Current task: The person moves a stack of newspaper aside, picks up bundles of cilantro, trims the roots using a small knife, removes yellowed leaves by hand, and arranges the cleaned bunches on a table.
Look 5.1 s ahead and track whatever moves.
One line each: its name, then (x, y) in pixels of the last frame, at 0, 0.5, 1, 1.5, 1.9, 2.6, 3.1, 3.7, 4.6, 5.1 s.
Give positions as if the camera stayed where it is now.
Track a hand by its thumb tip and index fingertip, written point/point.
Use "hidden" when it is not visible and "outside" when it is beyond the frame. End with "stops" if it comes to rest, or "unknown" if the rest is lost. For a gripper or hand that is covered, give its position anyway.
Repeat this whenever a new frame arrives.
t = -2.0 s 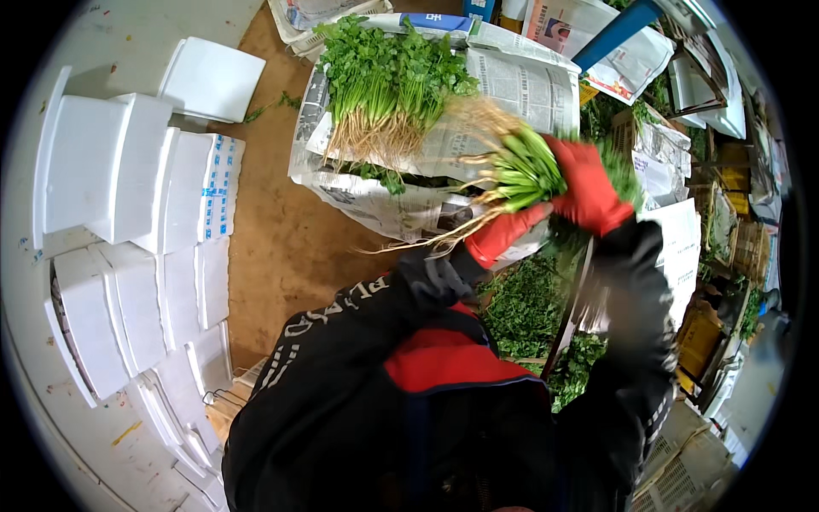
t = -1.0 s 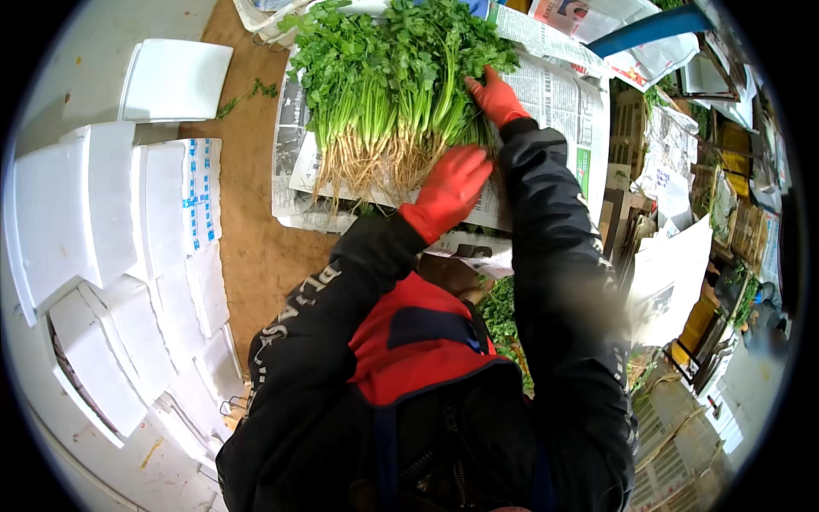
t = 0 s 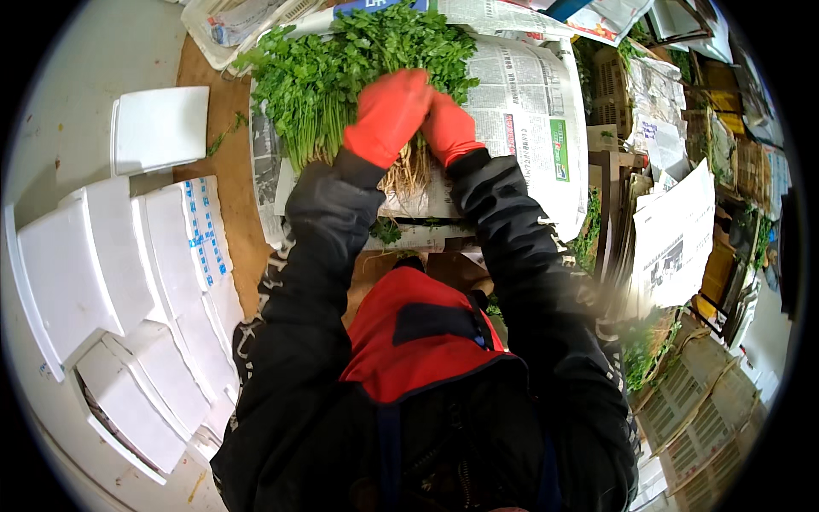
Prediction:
cilantro bunch with roots: hidden hidden hidden hidden hidden hidden hidden (607, 362) (601, 380) (600, 374)
large pile of loose cilantro: hidden (622, 351) (622, 351) (626, 368) (630, 370) (650, 375) stops
left hand: (433, 95)/(425, 88) (414, 90)/(416, 76) (627, 332)/(639, 325) (644, 368)/(655, 362) (611, 376)/(621, 373) (598, 385)/(604, 380) (599, 381)/(607, 380) (606, 370)/(614, 370) stops
right hand: (421, 110)/(424, 98) (479, 249)/(483, 218) (608, 389)/(610, 387) (610, 375)/(615, 372) (607, 398)/(609, 394) (614, 376)/(624, 371) (611, 370)/(606, 367) (614, 360)/(614, 360) (617, 369)/(614, 363) (611, 365)/(609, 359)

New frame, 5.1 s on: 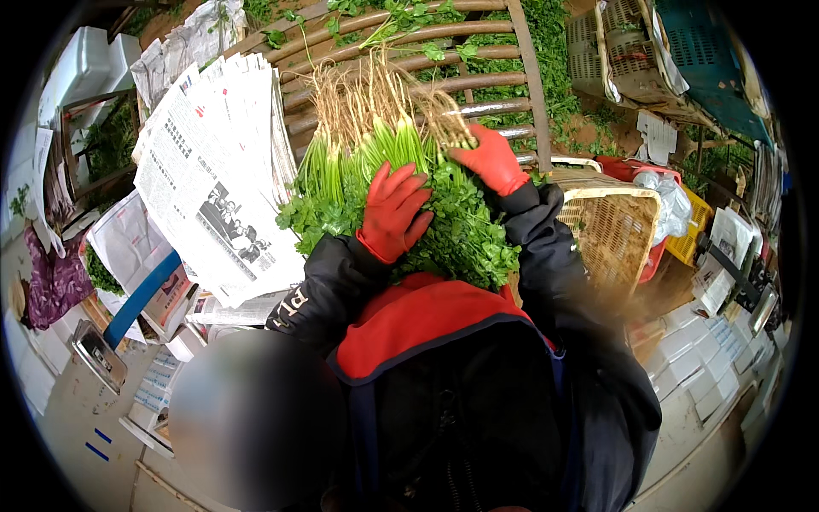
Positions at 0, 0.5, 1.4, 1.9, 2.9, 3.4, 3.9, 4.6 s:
cilantro bunch with roots: (471, 166) (492, 167) (492, 169) (503, 168) (508, 170) (482, 171) (489, 165) (484, 151)
left hand: (427, 213)/(428, 191) (453, 200)/(452, 178) (482, 132)/(482, 123) (465, 108)/(464, 111) (436, 66)/(448, 66) (465, 186)/(468, 173) (458, 211)/(462, 199) (449, 211)/(454, 190)
right hand: (449, 153)/(453, 134) (483, 146)/(482, 126) (485, 146)/(482, 123) (493, 140)/(488, 129) (502, 140)/(494, 132) (469, 139)/(473, 135) (459, 120)/(462, 124) (467, 113)/(468, 110)

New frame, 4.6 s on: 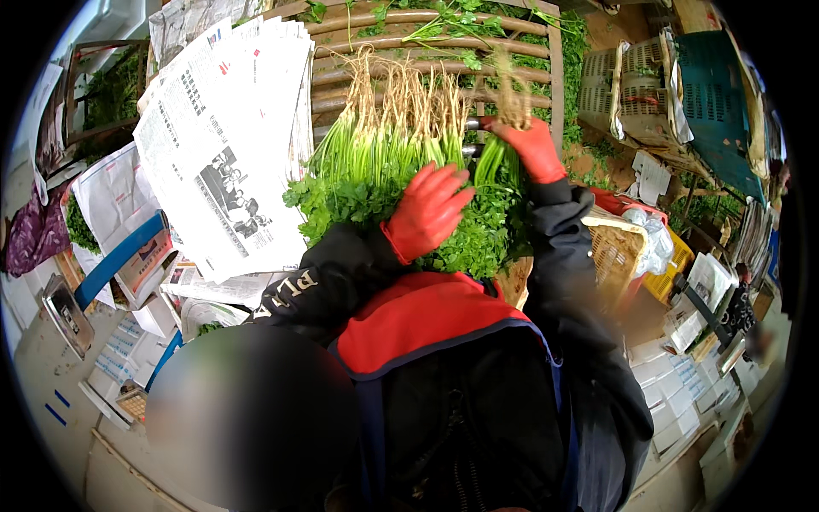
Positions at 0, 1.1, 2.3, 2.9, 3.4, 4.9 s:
cilantro bunch with roots: (499, 164) (485, 162) (524, 193) (485, 185) (498, 194) (481, 178)
long leafy cilantro sprig: hidden hidden hidden hidden (330, 200) (385, 26)
left hand: (458, 216)/(468, 196) (462, 175)/(455, 150) (448, 167)/(444, 147) (457, 172)/(459, 154) (193, 203)/(193, 165) (401, 75)/(380, 67)
right hand: (492, 125)/(491, 123) (469, 127)/(481, 112) (534, 147)/(527, 144) (472, 147)/(467, 139) (491, 152)/(496, 141) (493, 140)/(497, 131)

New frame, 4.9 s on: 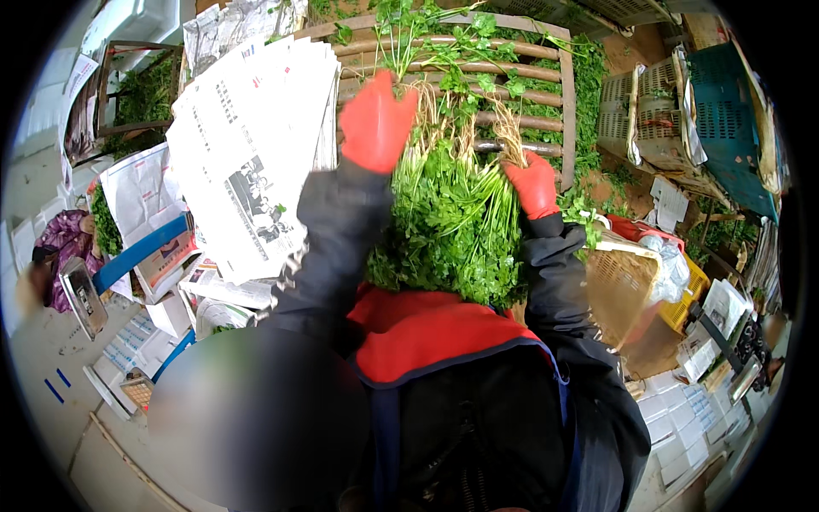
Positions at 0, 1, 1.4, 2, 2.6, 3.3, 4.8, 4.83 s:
cilantro bunch with roots: (494, 198) (501, 206) (545, 223) (671, 217) (577, 242) (265, 374) (247, 349) (247, 346)
left hand: (417, 98)/(398, 90) (473, 173)/(486, 162) (462, 181)/(468, 176) (559, 215)/(580, 172) (589, 290)/(590, 227) (279, 387)/(256, 360) (242, 342)/(235, 337) (241, 338)/(235, 332)
right hand: (505, 162)/(510, 153) (508, 162)/(507, 155) (576, 192)/(580, 175) (698, 206)/(699, 198) (574, 224)/(555, 197) (283, 380)/(248, 368) (236, 326)/(227, 318) (244, 327)/(236, 322)

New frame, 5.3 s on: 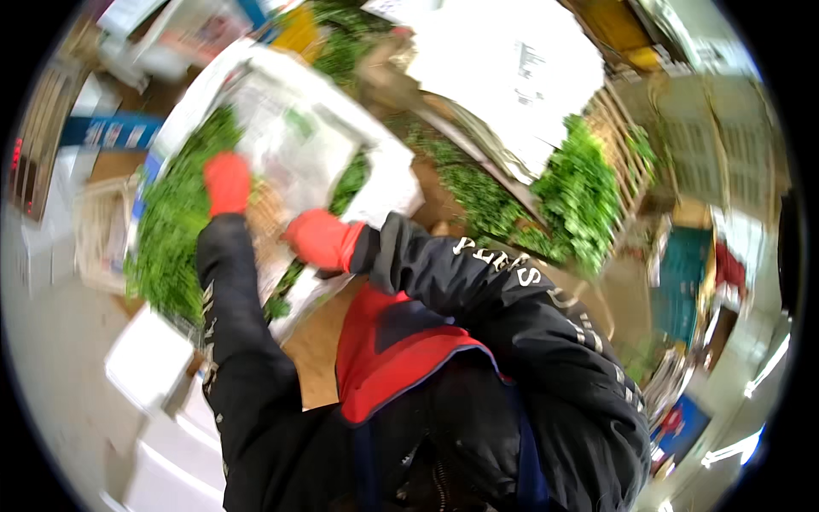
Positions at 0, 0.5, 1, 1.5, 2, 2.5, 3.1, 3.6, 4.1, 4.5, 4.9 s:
cilantro bunch with roots: hidden hidden hidden (605, 224) (634, 222) (600, 219) (608, 222) (603, 233) (623, 249) (616, 232) (609, 216)
left hand: (246, 160)/(243, 165) (566, 178)/(571, 159) (576, 157)/(573, 136) (606, 197)/(604, 186) (622, 215)/(621, 209) (604, 220)/(609, 212) (604, 219)/(610, 213) (601, 219)/(607, 213) (600, 219)/(602, 214) stops
right hand: (307, 244)/(300, 237) (613, 214)/(615, 212) (611, 225)/(606, 220) (619, 218)/(620, 217) (642, 223)/(637, 218) (610, 203)/(604, 207) (617, 201)/(612, 203) (612, 210)/(609, 212) (647, 254)/(640, 245) (621, 204)/(617, 204) (617, 193)/(612, 192)

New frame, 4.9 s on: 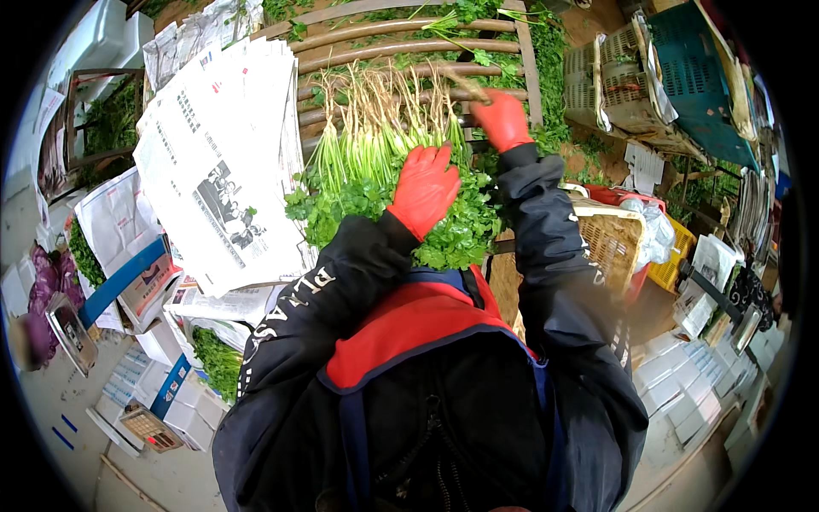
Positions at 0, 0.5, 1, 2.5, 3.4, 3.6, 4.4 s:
cilantro bunch with roots: (489, 138) (591, 151) (600, 189) (474, 147) (466, 166) (460, 167) (501, 175)
left hand: (455, 183)/(454, 170) (506, 161)/(505, 127) (525, 213)/(523, 207) (449, 155)/(428, 149) (437, 153)/(432, 140) (440, 161)/(436, 151) (437, 163)/(434, 145)
right hand: (473, 102)/(472, 99) (650, 125)/(629, 134) (633, 149)/(626, 145) (452, 118)/(461, 105) (450, 137)/(449, 130) (444, 137)/(445, 129) (519, 143)/(506, 136)

